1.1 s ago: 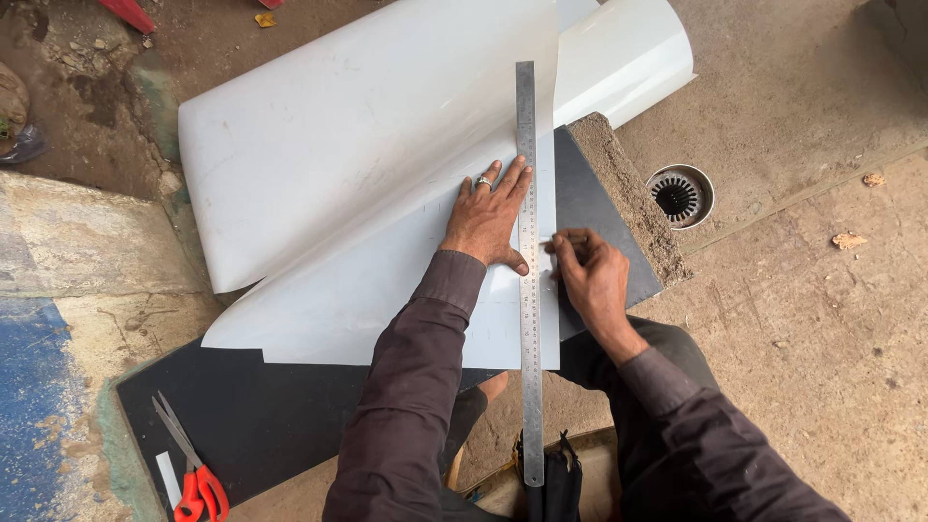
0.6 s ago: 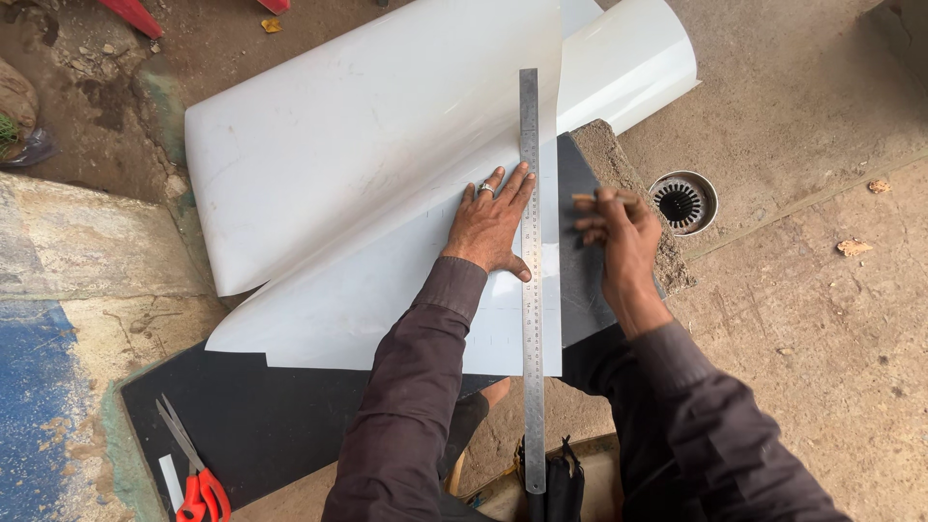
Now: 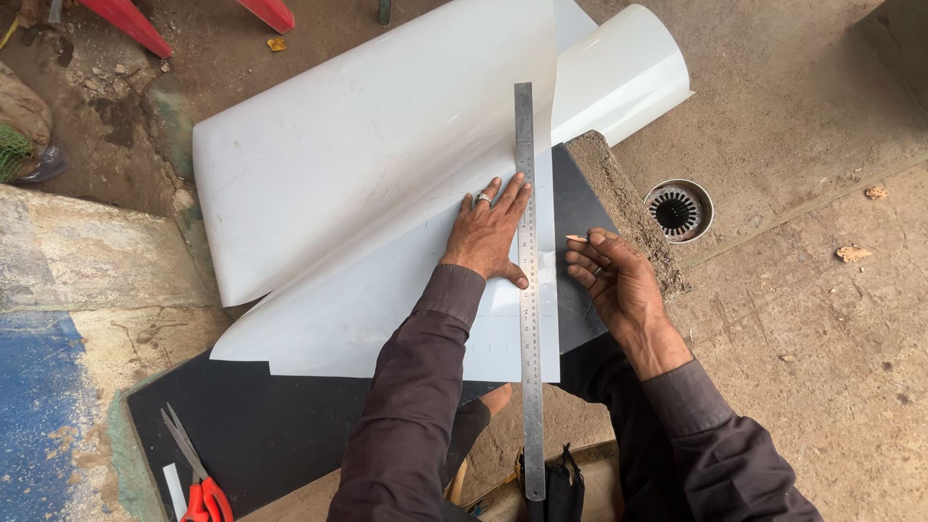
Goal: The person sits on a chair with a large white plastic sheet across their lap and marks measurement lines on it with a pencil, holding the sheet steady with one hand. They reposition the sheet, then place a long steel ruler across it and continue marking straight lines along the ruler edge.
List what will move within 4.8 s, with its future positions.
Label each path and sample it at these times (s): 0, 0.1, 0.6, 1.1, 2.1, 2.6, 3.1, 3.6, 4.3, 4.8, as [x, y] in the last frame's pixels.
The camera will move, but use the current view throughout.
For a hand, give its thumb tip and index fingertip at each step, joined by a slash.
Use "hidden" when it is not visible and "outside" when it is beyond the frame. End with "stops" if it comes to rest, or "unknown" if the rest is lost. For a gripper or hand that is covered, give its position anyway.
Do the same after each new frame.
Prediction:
long steel ruler: [529, 291] [529, 292] [530, 291] [530, 283] [529, 269] [524, 275] [524, 267] [523, 270] [521, 260] [521, 262]
short pencil: [583, 239] [581, 238] [558, 180] [559, 180] [565, 314] [558, 310] [556, 273] [559, 346] [570, 358] [573, 353]
right hand: [598, 238]/[591, 237] [598, 236]/[590, 235] [554, 173]/[557, 168] [550, 169]/[555, 170] [559, 317]/[562, 313] [550, 312]/[554, 308] [549, 272]/[553, 270] [554, 349]/[556, 343] [552, 369]/[561, 362] [547, 364]/[557, 366]

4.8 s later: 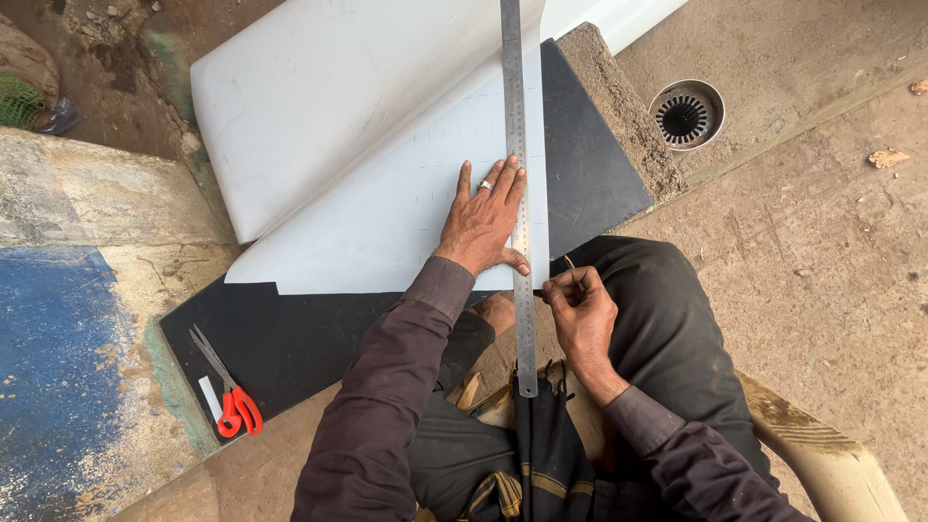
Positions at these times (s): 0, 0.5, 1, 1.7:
long steel ruler: [519, 180] [514, 173] [506, 161] [523, 155]
short pencil: [573, 270] [574, 263] [580, 265] [582, 202]
left hand: [529, 285]/[522, 168] [522, 283]/[521, 164] [508, 253]/[511, 183] [540, 235]/[532, 176]
right hand: [547, 282]/[557, 283] [547, 278]/[556, 280] [553, 267]/[566, 260] [561, 235]/[562, 221]

